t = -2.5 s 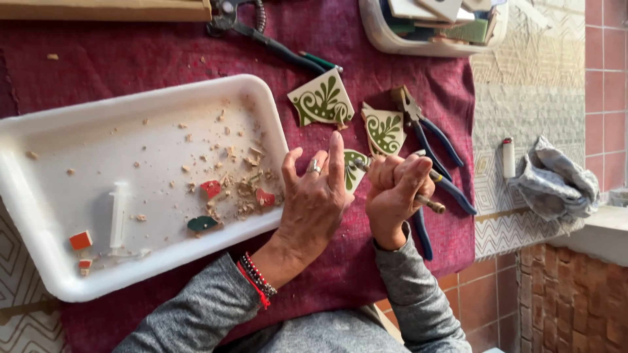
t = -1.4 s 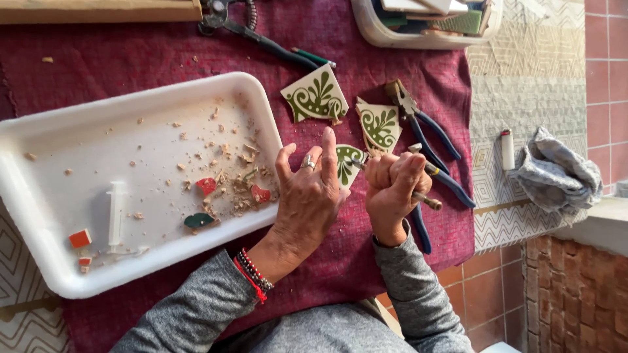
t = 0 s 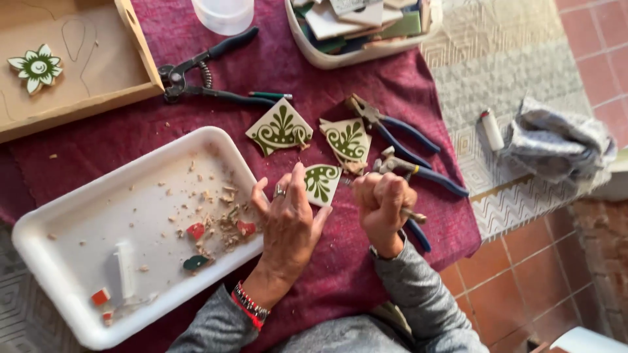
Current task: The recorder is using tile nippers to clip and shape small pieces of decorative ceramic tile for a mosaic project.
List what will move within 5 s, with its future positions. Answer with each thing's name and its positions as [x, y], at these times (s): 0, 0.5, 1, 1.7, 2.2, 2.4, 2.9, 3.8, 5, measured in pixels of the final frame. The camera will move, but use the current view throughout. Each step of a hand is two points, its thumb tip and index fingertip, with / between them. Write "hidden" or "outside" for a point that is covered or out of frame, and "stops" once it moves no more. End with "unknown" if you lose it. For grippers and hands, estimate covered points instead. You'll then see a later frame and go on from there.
green and white leaf-patterned tile piece: [321, 183] [320, 186] [318, 185] [290, 143] [257, 153] [250, 154] [259, 165] [273, 167] [288, 178]
pen-shaped metal tile scorer: [385, 200] [352, 162] [318, 121] stops
blue-handled flat pliers: [386, 126] [386, 126] [373, 118] [367, 119] [377, 121] [371, 154] [312, 216] [311, 209] [317, 210]
left hand: [329, 210]/[300, 164] [323, 207]/[309, 168] [313, 209]/[324, 170] [285, 146]/[272, 138] [252, 137]/[243, 134] [239, 146]/[246, 141] [246, 157]/[250, 150] [267, 164]/[270, 154] [284, 176]/[287, 160]
right hand: [399, 180]/[384, 207] [317, 122]/[315, 74] [359, 124]/[363, 103] [402, 155]/[388, 139] [391, 148]/[396, 151] [381, 203]/[371, 209] [321, 252]/[299, 236] [321, 247]/[320, 249] [333, 255]/[330, 241]

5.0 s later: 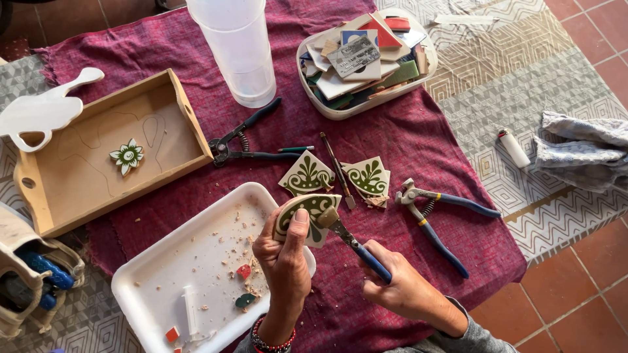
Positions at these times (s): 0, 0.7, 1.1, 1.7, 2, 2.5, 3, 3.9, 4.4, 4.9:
green and white leaf-patterned tile piece: [307, 218] [304, 213] [304, 205] [296, 203] [303, 198] [301, 195] [308, 201] [324, 205] [330, 206] [331, 207]
blue-handled flat pliers: [357, 246] [355, 244] [350, 241] [359, 239] [367, 229] [361, 241] [361, 244] [362, 240] stops
left hand: [303, 217]/[306, 204] [302, 212]/[306, 202] [298, 200]/[306, 195] [282, 199]/[288, 186] [287, 203]/[283, 194] [275, 198]/[279, 199] [284, 201]/[289, 204] [300, 207]/[307, 208] [305, 209]/[311, 210] [307, 209]/[313, 212]
right hand: [371, 286]/[366, 273] [370, 290]/[363, 273] [374, 283]/[352, 271] [383, 286]/[353, 241] [397, 277]/[360, 235] [393, 276]/[353, 237] [376, 270]/[355, 236] [372, 263]/[354, 230] [374, 270]/[381, 258] [384, 276]/[379, 255]

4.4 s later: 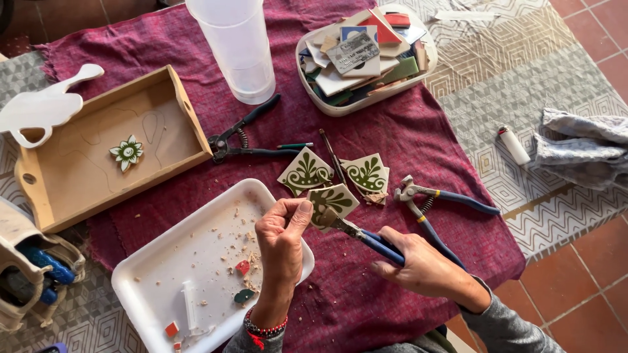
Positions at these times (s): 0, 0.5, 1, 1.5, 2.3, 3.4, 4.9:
green and white leaf-patterned tile piece: [332, 204] [333, 205] [332, 206] [333, 207] [296, 188] [300, 207] [305, 211]
blue-handled flat pliers: [365, 237] [368, 238] [368, 238] [369, 239] [381, 236] [362, 242] [356, 243]
left hand: [307, 207]/[312, 207] [309, 207]/[315, 210] [310, 208]/[316, 211] [312, 208]/[318, 209] [285, 201]/[268, 174] [289, 203]/[288, 212] [298, 207]/[300, 215]
right hand: [376, 268]/[383, 257] [386, 274]/[380, 253] [383, 277]/[382, 255] [383, 278]/[379, 254] [408, 265]/[377, 237] [376, 274]/[363, 273] [369, 275]/[362, 274]

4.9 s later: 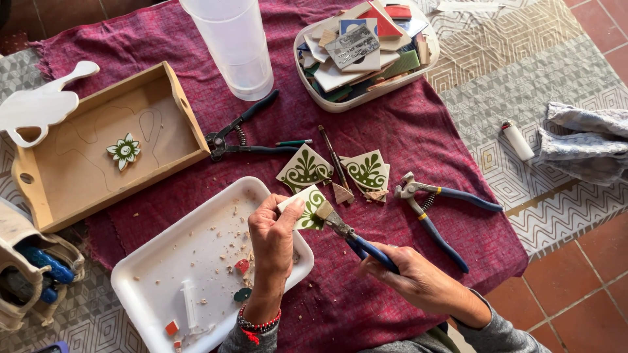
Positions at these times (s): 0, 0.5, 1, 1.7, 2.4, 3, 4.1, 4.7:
green and white leaf-patterned tile piece: [305, 208] [306, 209] [319, 209] [318, 206] [291, 198] [297, 190] [237, 203] [176, 214]
blue-handled flat pliers: [357, 241] [359, 243] [368, 242] [366, 243] [365, 253] [400, 141] [402, 156] [402, 156]
tile nippers with blue and yellow handles: [429, 202] [429, 202] [429, 202] [429, 202] [429, 202] [429, 202] [432, 208] [270, 234]
white foam tray: [209, 266] [209, 266] [209, 266] [209, 266] [209, 266] [209, 266] [209, 266] [208, 283]
left hand: [298, 204]/[299, 212] [298, 204]/[300, 212] [308, 209]/[312, 218] [308, 204]/[309, 215] [290, 192]/[293, 187] [274, 181]/[298, 181] [242, 219]/[239, 204] [187, 227]/[181, 217]
right hand: [370, 274]/[363, 272] [371, 273]/[359, 265] [373, 268]/[388, 269] [389, 288]/[380, 275] [400, 295]/[367, 263] [405, 166]/[408, 128] [473, 230]/[477, 199] [308, 250]/[306, 226]

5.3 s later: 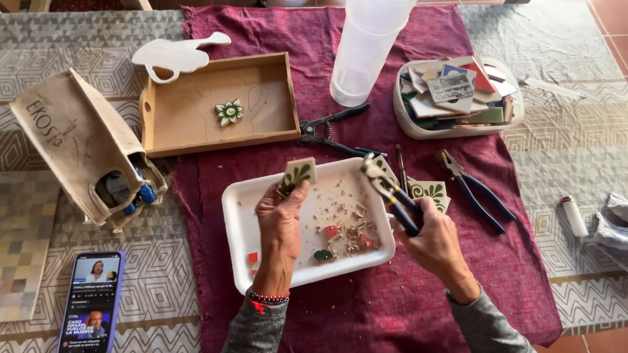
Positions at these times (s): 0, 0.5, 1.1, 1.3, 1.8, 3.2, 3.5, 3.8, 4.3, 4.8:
green and white leaf-patterned tile piece: [297, 176] [346, 192] [363, 208] [355, 209] [304, 188] [322, 180] stops
tile nippers with blue and yellow handles: [392, 193] [343, 172] [364, 195] [352, 189] [400, 186] [375, 200] stops
left hand: [306, 185]/[297, 177] [359, 200]/[350, 195] [370, 221]/[365, 216] [359, 221]/[357, 214] [322, 199]/[300, 177] [325, 185]/[319, 153] [329, 189]/[324, 154] [332, 189]/[331, 157] [334, 190]/[336, 159] [335, 191]/[336, 159]
right hand: [393, 227]/[407, 212] [350, 222]/[363, 173] [385, 252]/[311, 253] [348, 240]/[330, 237] [396, 206]/[397, 192] [398, 228]/[391, 188] [400, 230]/[390, 194] [396, 228]/[390, 197] [397, 227]/[391, 203] [397, 231]/[393, 211]

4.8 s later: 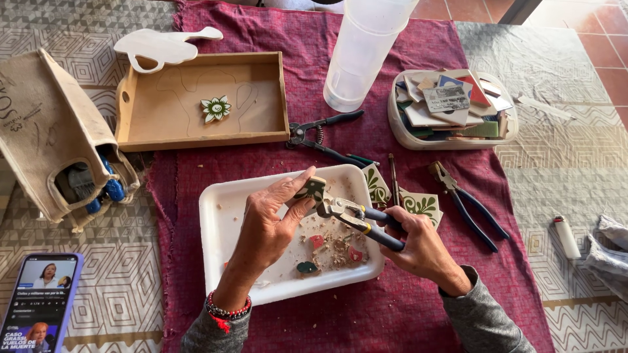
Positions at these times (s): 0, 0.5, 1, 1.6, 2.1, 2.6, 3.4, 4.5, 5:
green and white leaf-patterned tile piece: [310, 191] [305, 189] [307, 188] [312, 191] [312, 190] [303, 185] [312, 189] [291, 188] [299, 192]
left hand: [319, 201]/[322, 166] [313, 199]/[313, 167] [309, 198]/[302, 165] [315, 203]/[309, 167] [316, 203]/[310, 168] [307, 192]/[299, 163] [315, 200]/[304, 167] [298, 184]/[281, 180] [309, 193]/[285, 182]
right hand: [383, 247]/[379, 227] [380, 248]/[381, 229] [381, 248]/[378, 213] [380, 247]/[379, 217] [384, 250]/[381, 228] [384, 250]/[385, 222] [381, 248]/[380, 219] stops

